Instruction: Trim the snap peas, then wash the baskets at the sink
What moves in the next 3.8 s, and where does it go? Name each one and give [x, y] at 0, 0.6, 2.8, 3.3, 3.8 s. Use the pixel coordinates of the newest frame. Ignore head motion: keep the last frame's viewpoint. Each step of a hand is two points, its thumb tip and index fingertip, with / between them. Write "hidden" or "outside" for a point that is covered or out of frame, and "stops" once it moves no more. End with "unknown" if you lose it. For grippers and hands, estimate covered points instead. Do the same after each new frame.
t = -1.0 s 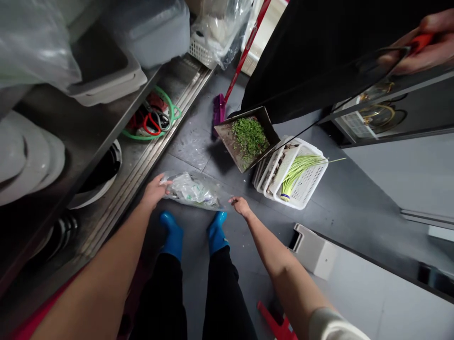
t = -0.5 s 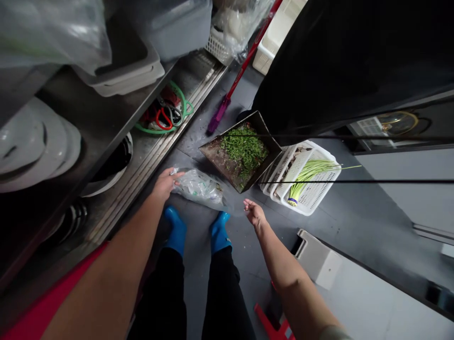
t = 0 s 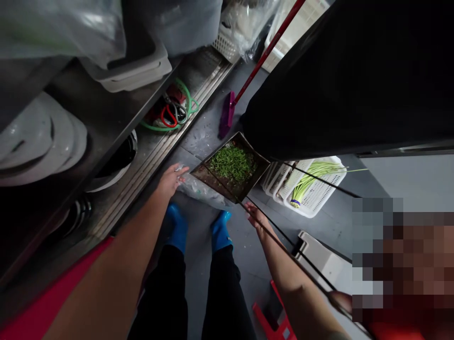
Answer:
left hand: [186, 170]/[182, 163] [186, 176]/[185, 166] [188, 193]/[190, 187] [194, 197]/[197, 194] [193, 195]/[195, 193]
right hand: [247, 207]/[248, 203] [242, 213]/[243, 210] [230, 201]/[230, 197] [241, 204]/[239, 204] [245, 200]/[241, 202]

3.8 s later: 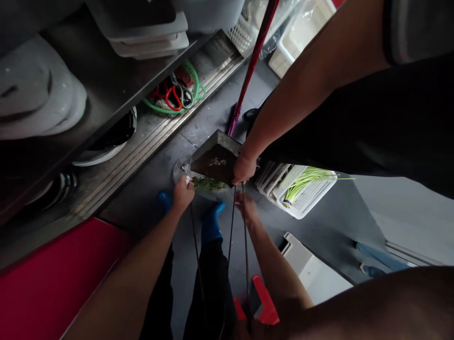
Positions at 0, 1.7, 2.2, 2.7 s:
clear plastic bag of scraps: [204, 185] [173, 195] [185, 180] [182, 182]
left hand: [191, 183]/[193, 180] [177, 222]/[186, 201] unknown
right hand: [242, 193]/[239, 194] [191, 212]/[189, 212] [192, 204]/[189, 205] [194, 192]/[192, 193]

